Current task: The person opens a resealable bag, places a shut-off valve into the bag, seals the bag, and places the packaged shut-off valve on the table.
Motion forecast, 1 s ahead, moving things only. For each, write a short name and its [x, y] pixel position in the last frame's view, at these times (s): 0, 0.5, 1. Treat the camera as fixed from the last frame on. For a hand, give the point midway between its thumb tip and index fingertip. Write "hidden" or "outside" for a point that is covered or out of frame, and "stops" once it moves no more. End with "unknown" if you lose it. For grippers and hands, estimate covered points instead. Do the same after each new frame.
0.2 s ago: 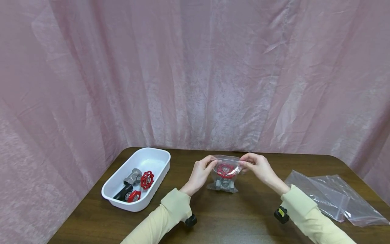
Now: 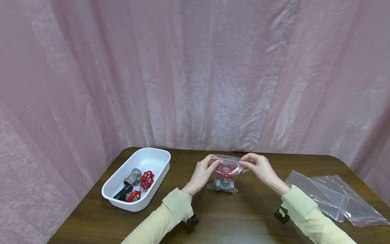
right hand: [238, 162] [238, 161] [248, 158]

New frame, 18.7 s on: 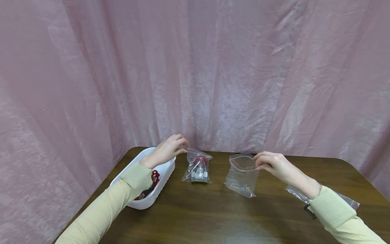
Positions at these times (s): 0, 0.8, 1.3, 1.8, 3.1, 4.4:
silver shut-off valve with red handwheel: [152, 177] [152, 177] [147, 179] [143, 173] [138, 172] [162, 146]
left hand: [186, 149] [157, 176] [155, 178] [148, 171] [145, 168] [163, 146]

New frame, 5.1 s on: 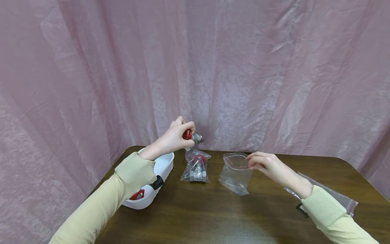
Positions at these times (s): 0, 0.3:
silver shut-off valve with red handwheel: [193, 138] [202, 135]

